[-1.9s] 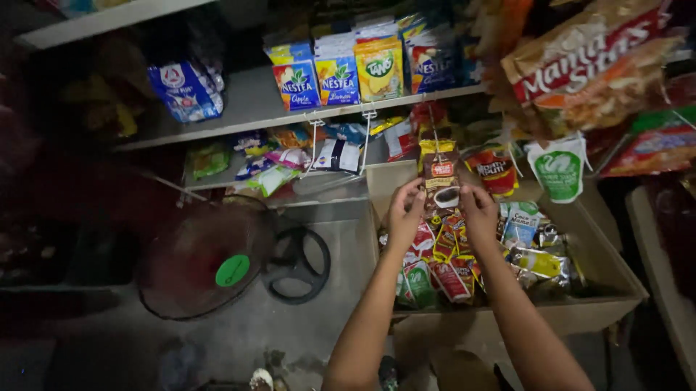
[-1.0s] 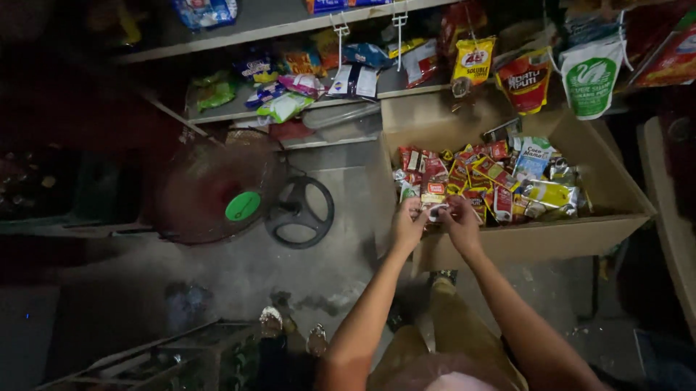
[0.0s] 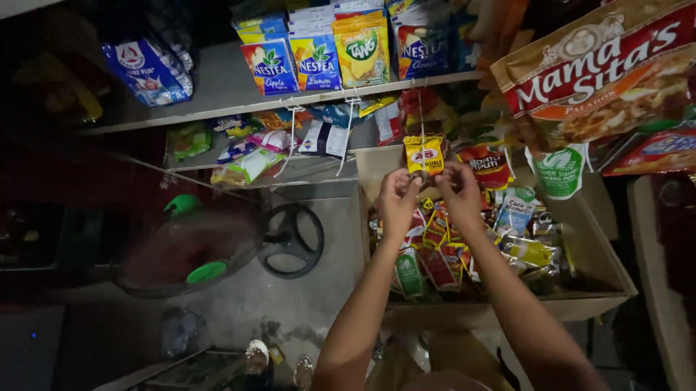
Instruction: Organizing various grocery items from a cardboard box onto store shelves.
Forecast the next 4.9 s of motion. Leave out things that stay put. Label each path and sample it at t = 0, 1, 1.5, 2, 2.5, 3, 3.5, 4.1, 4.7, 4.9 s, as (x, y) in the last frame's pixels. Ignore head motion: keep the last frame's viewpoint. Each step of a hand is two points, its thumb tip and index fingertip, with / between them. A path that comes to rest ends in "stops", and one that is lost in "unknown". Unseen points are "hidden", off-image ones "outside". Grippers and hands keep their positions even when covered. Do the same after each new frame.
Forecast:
yellow Blend 45 coffee sachet: (424, 160) (391, 251) hidden hidden hidden hidden hidden hidden hidden hidden
red Nescafe sachet with yellow top: hidden (430, 125) (430, 125) (432, 150) (426, 167) (397, 240) (405, 236) hidden hidden hidden
brown Great Taste coffee sachet: hidden hidden hidden hidden (431, 118) (431, 118) (431, 118) (430, 147) (420, 185) (407, 217)
left hand: (418, 181)/(407, 171) (387, 261)/(384, 253) (408, 230)/(406, 216) (421, 165)/(409, 154) (415, 185)/(403, 169) (394, 253)/(386, 239) (405, 241)/(400, 227) (423, 156)/(409, 144) (406, 191)/(399, 183) (395, 222)/(391, 215)
right hand: (437, 177)/(445, 166) (410, 262)/(414, 257) (413, 233)/(415, 220) (448, 166)/(456, 151) (440, 184)/(443, 173) (412, 248)/(414, 239) (409, 240)/(408, 228) (439, 156)/(447, 142) (427, 196)/(435, 189) (412, 224)/(418, 217)

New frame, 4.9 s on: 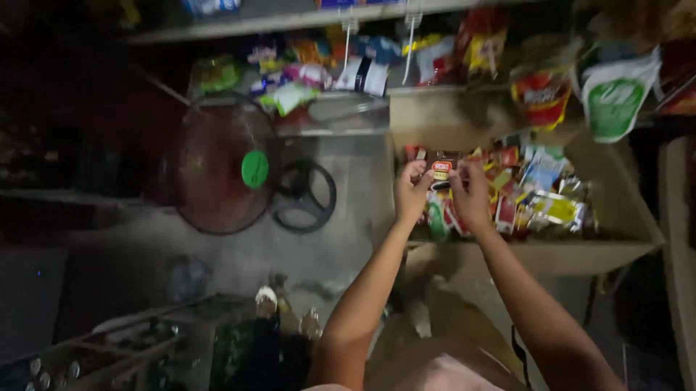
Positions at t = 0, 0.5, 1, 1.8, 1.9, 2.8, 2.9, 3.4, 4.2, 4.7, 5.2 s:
brown Great Taste coffee sachet: (442, 171) (419, 217) hidden hidden hidden hidden hidden hidden hidden hidden hidden
yellow Blend 45 coffee sachet: (485, 52) (485, 52) (485, 52) (512, 62) (517, 69) (429, 185) hidden hidden hidden hidden hidden
yellow Blend 45 coffee sachet: hidden hidden hidden hidden hidden hidden hidden (487, 45) (501, 79) (475, 131) (441, 181)
left hand: (433, 172)/(427, 165) (416, 216)/(413, 204) (464, 134)/(462, 117) (481, 72)/(475, 65) (482, 77)/(477, 70) (420, 189)/(415, 174) (423, 188)/(420, 176) (472, 116)/(471, 99) (482, 80)/(476, 72) (459, 131)/(455, 126) (436, 186)/(434, 177)
right hand: (451, 173)/(457, 167) (428, 221)/(431, 208) (478, 138)/(482, 120) (504, 67)/(509, 62) (511, 73)/(513, 67) (450, 188)/(453, 177) (452, 189)/(457, 180) (479, 119)/(484, 107) (504, 83)/(509, 72) (485, 132)/(492, 130) (466, 185)/(469, 179)

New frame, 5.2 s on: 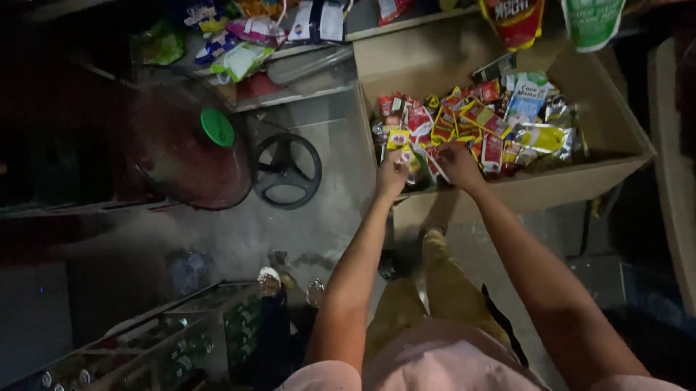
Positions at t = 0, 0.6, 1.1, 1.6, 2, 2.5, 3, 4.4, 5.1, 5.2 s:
yellow Blend 45 coffee sachet: (407, 162) (420, 179) (420, 179) (420, 179) (420, 179) (420, 179) (420, 179) hidden hidden hidden
red Great Taste coffee sachet: hidden (440, 10) (444, 15) (428, 70) (416, 146) hidden hidden hidden hidden hidden
red coffee sachet: hidden hidden outside outside outside outside outside (442, 171) hidden hidden
left hand: (406, 162)/(402, 151) (430, 21)/(416, 1) (432, 16)/(426, 16) (414, 66)/(411, 57) (406, 137)/(405, 131) (437, 116)/(433, 99) (431, 18)/outside (425, 164)/(421, 152) (659, 2)/outside outside
right hand: (437, 157)/(440, 150) (445, 24)/outside (463, 9)/outside (449, 62)/(457, 54) (434, 137)/(436, 130) (441, 118)/(440, 105) (448, 21)/outside (453, 157)/(457, 147) outside outside

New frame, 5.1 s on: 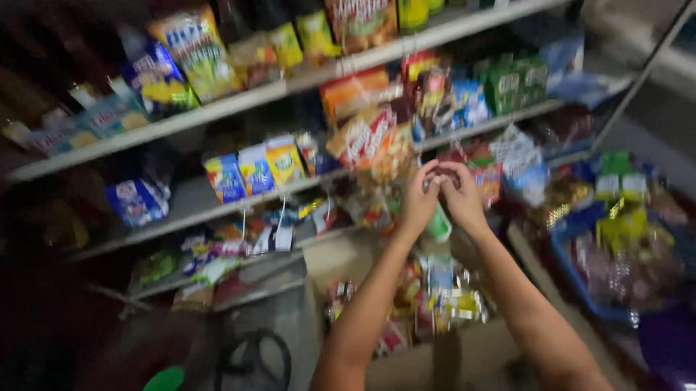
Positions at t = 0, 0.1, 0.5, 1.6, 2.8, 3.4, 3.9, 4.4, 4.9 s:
brown Great Taste coffee sachet: (432, 92) (432, 92) (446, 100) (357, 288) hidden hidden hidden hidden hidden
red Nescafe sachet with yellow top: (422, 68) (422, 68) (422, 68) (422, 68) (422, 68) (463, 95) (428, 185) (357, 308) hidden
left hand: (437, 180)/(433, 161) (441, 150)/(432, 131) (442, 135)/(424, 116) (359, 298)/(354, 293) (446, 133)/(437, 112) (453, 118)/(434, 95) (426, 193)/(415, 188) (358, 312)/(351, 306) (378, 291)/(378, 281)
right hand: (441, 177)/(441, 165) (450, 147)/(455, 130) (453, 115)/(457, 97) (373, 291)/(373, 287) (452, 131)/(455, 111) (477, 110)/(486, 93) (441, 191)/(446, 189) (376, 309)/(377, 308) (379, 286)/(381, 284)

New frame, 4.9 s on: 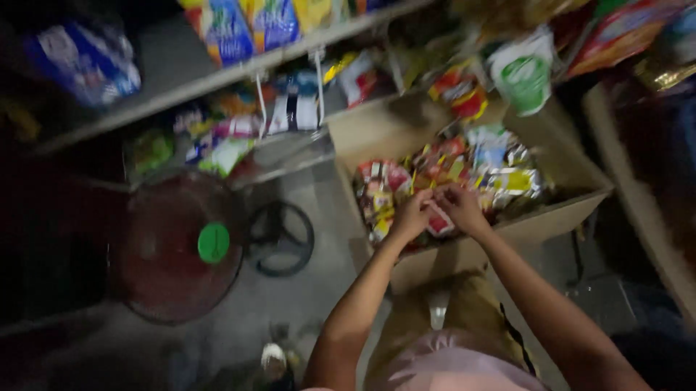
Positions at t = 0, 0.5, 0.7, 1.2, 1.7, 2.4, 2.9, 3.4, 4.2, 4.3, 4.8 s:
red Great Taste coffee sachet: outside outside outside outside outside (410, 213) hidden hidden hidden hidden hidden
red Great Taste coffee sachet: hidden hidden hidden hidden outside outside outside outside outside outside (407, 194)
left hand: (435, 203)/(433, 191) (593, 89)/(595, 56) outside outside (679, 5)/outside (410, 220)/(400, 211) (443, 193)/(441, 179) (635, 19)/outside outside (629, 13)/outside (404, 203)/(390, 198)
right hand: (437, 198)/(439, 194) (590, 75)/(595, 58) outside outside (686, 16)/outside (420, 218)/(420, 205) (443, 190)/(440, 177) outside outside outside (419, 205)/(412, 182)

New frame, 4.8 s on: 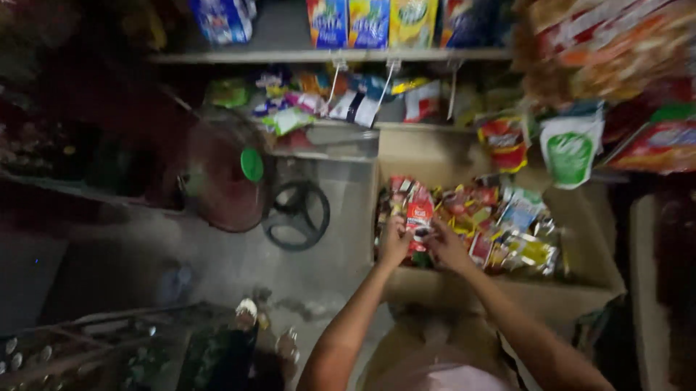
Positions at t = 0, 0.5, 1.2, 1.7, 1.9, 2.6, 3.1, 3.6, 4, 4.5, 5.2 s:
brown Great Taste coffee sachet: outside outside outside outside outside (419, 215) hidden hidden hidden hidden hidden
tan Mama Sita's mix packet: (609, 33) (609, 33) (609, 33) (609, 33) (609, 33) hidden hidden (567, 32) (572, 49) (635, 9) (602, 140)
left hand: (414, 230)/(403, 220) (423, 244)/(422, 231) (666, 119)/(674, 79) (664, 29)/outside outside (412, 222)/(415, 205) (443, 223)/(447, 215) (523, 97)/(506, 77) (581, 85)/(550, 51) (624, 53)/(592, 14) (573, 171)/(564, 152)
right hand: (427, 238)/(430, 216) (422, 247)/(424, 231) (645, 112)/(649, 94) outside outside (422, 231)/(429, 214) (441, 227)/(442, 215) (642, 87)/(663, 59) (633, 65)/(637, 37) outside (612, 173)/(607, 165)

